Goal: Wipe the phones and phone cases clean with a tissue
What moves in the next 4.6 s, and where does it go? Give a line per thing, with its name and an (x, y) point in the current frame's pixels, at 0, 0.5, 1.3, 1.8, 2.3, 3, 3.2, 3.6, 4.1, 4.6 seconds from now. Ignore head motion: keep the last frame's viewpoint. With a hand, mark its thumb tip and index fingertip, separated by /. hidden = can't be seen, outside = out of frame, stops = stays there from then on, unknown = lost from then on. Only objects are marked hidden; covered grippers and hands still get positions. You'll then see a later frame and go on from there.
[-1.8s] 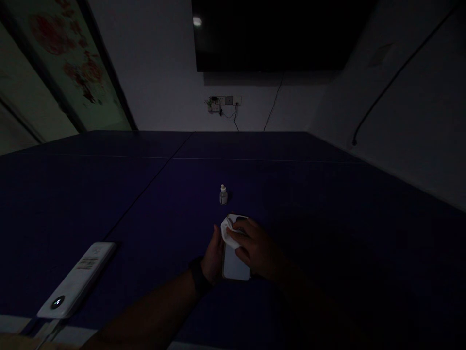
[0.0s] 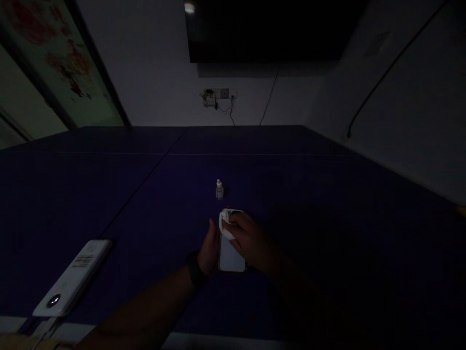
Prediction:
white phone case: (232, 243) (232, 242) (235, 239) (234, 240) (230, 238) (230, 237) (231, 235) stops
white tissue: (226, 224) (227, 223) (237, 214) (231, 216) (225, 229) (225, 227) (232, 221) (231, 222) (223, 229) (226, 234)
left hand: (216, 217)/(239, 217) (216, 217)/(239, 217) (216, 217)/(239, 216) (217, 218)/(242, 220) (215, 216)/(237, 214) (212, 215)/(235, 213) (211, 215)/(234, 212) stops
right hand: (232, 235)/(218, 224) (232, 235)/(218, 224) (240, 225)/(229, 211) (236, 229)/(220, 218) (232, 236)/(217, 227) (230, 238)/(218, 228) (230, 234)/(222, 224) (232, 234)/(223, 224) (228, 240)/(218, 228) (229, 241)/(218, 231)

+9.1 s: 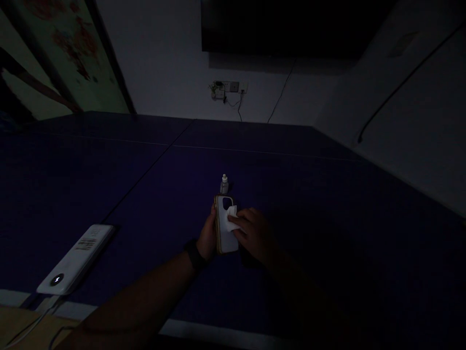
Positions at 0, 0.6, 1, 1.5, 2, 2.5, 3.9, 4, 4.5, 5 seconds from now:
left hand: (216, 205)/(233, 206) (216, 204)/(232, 206) (219, 207)/(228, 203) (224, 213)/(228, 202) (219, 207)/(223, 199) (216, 206)/(221, 198) (216, 205)/(227, 200) (217, 207)/(227, 200) (219, 207)/(224, 199) (214, 205)/(224, 201)
right hand: (234, 228)/(225, 219) (233, 225)/(226, 213) (238, 226)/(229, 218) (239, 229)/(236, 228) (236, 228)/(229, 219) (235, 231)/(226, 221) (232, 221)/(225, 214) (233, 220)/(226, 213) (233, 225)/(229, 229) (228, 229)/(222, 228)

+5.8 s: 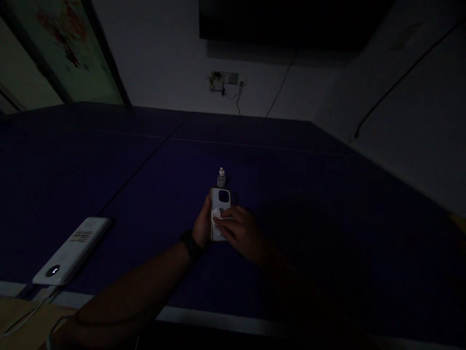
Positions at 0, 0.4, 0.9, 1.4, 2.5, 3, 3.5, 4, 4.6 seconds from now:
white tissue: (218, 218) (217, 218) (218, 222) (222, 226) (222, 226) (229, 223) (223, 228) (224, 216) (226, 220)
right hand: (218, 227)/(212, 225) (217, 227)/(212, 226) (213, 230)/(212, 227) (214, 237)/(216, 234) (221, 236)/(223, 237) (228, 230)/(229, 231) (219, 237)/(218, 237) (223, 225)/(217, 217) (225, 226)/(224, 226)

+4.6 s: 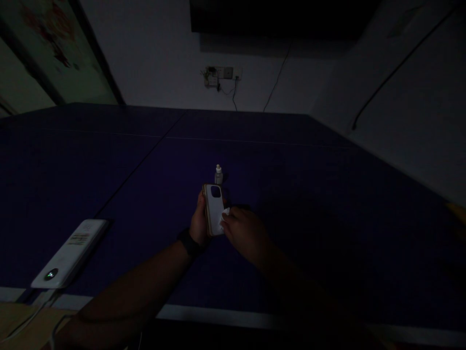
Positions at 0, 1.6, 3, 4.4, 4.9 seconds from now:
white tissue: (225, 218) (217, 231) (225, 223) (220, 226) (221, 227)
right hand: (224, 224)/(223, 224) (212, 234)/(213, 235) (216, 225)/(218, 224) (216, 231)/(211, 224) (213, 235)/(210, 231)

